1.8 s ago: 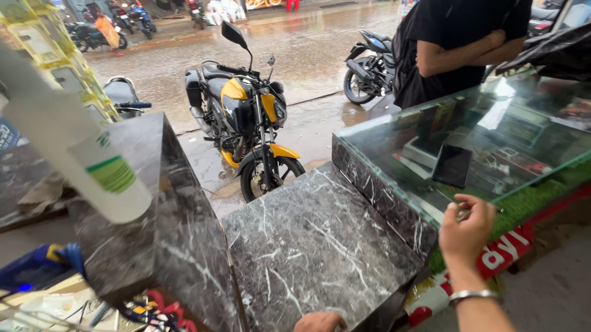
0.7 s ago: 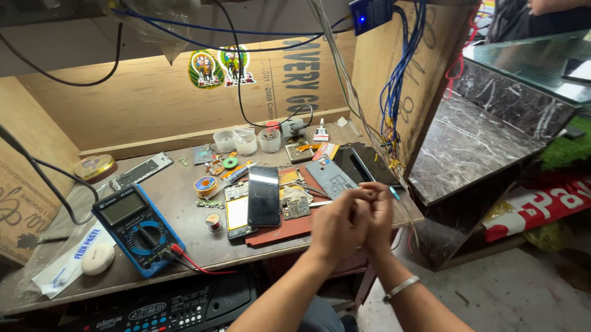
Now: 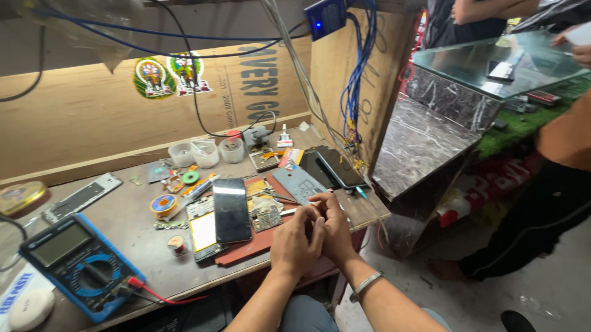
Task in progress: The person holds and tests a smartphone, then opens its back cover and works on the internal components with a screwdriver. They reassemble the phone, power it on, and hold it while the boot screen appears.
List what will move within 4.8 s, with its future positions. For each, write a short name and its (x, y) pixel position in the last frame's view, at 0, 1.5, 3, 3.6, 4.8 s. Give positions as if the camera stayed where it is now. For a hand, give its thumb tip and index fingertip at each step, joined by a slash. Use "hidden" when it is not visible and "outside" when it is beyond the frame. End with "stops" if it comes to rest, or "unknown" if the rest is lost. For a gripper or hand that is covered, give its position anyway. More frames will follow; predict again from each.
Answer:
right hand: (309, 213)/(313, 199) (305, 205)/(306, 201) (300, 201)/(300, 201) stops

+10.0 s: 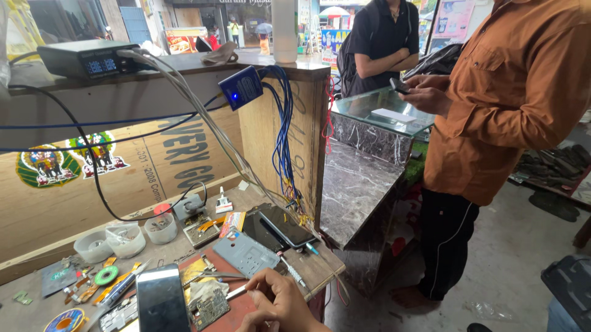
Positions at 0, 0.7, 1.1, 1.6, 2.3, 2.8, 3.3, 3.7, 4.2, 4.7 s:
left hand: (279, 310)/(273, 302) (277, 314)/(271, 308) (278, 314)/(271, 309) (278, 315)/(270, 308) (274, 322)/(269, 314) (274, 324)/(269, 313) (275, 323)/(271, 314) (275, 322)/(271, 312) (279, 331)/(274, 322) outside
right hand: (256, 294)/(253, 290) (254, 292)/(253, 290) (255, 292)/(254, 289) (254, 291)/(254, 289) (255, 291)/(254, 290) (254, 293)/(254, 291) (253, 295)/(253, 293) (254, 293)/(253, 291) (261, 297)/(258, 294) (268, 300)/(265, 295)

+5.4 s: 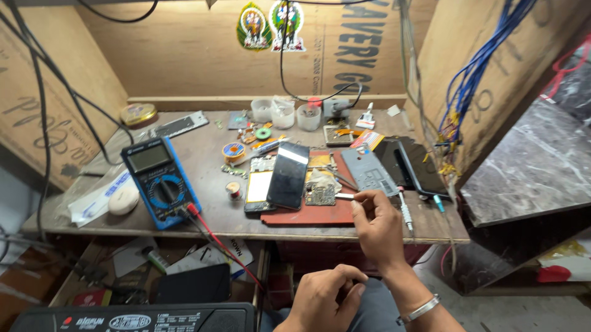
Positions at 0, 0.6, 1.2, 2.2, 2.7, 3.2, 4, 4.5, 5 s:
black smartphone with blue wallpaper: (289, 175) (289, 175) (289, 166) (271, 152) (266, 159) (272, 160) (288, 155) stops
left hand: (361, 287)/(362, 278) (318, 190)/(314, 178) (295, 167)/(274, 142) (270, 156)/(262, 137) (267, 161)/(255, 146) (273, 161)/(262, 147) (266, 157)/(276, 140) stops
right hand: (355, 203)/(357, 201) (353, 196)/(357, 191) (349, 193)/(354, 186) (344, 190)/(350, 183) (310, 170)/(317, 161) (287, 175)/(296, 154) (301, 169)/(316, 146) (298, 170)/(309, 149) (299, 170)/(306, 151)

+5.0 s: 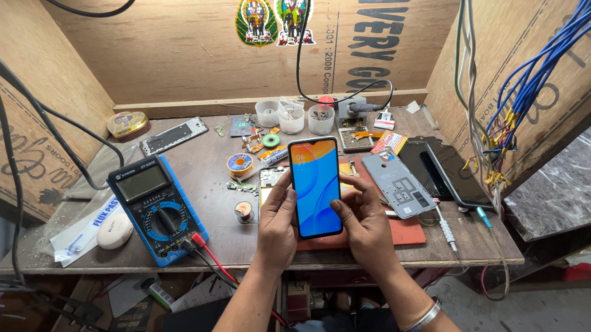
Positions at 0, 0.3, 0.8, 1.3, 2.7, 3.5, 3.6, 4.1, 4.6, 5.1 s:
black smartphone with blue wallpaper: (316, 187) (315, 187) (315, 187) (317, 189) (314, 189) (315, 189) (315, 190) (313, 191) (307, 190) (326, 198)
left hand: (290, 192)/(297, 169) (289, 191)/(297, 167) (290, 192)/(297, 168) (291, 192)/(298, 168) (290, 192)/(297, 168) (290, 191)/(298, 167) (289, 190)/(297, 167) (287, 190)/(295, 167) (279, 190)/(290, 168) (302, 195)/(306, 168)
right hand: (333, 205)/(340, 180) (332, 205)/(344, 176) (333, 204)/(338, 178) (335, 206)/(346, 176) (332, 207)/(340, 179) (332, 207)/(340, 179) (332, 208)/(342, 178) (329, 209)/(336, 181) (330, 210)/(333, 183) (345, 203)/(343, 188)

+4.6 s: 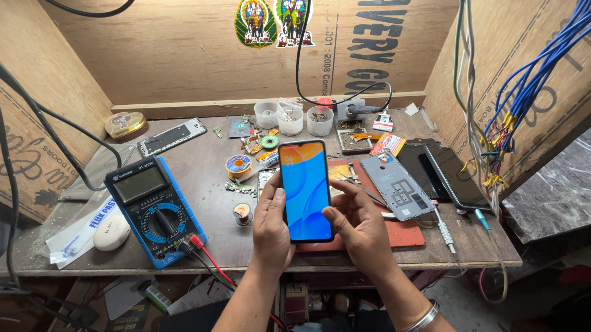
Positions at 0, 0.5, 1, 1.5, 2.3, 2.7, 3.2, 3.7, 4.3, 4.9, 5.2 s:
black smartphone with blue wallpaper: (306, 191) (325, 199) (331, 194) (319, 197) (338, 196) stops
left hand: (278, 190)/(289, 169) (301, 196)/(305, 169) (350, 232)/(309, 161) (331, 227)/(312, 164) (352, 234)/(317, 162) stops
right hand: (329, 211)/(332, 185) (344, 205)/(342, 190) (347, 207)/(347, 188) (333, 231)/(340, 178) (354, 205)/(353, 186) (357, 206)/(353, 186) (361, 210)/(355, 187) (367, 204)/(357, 188) stops

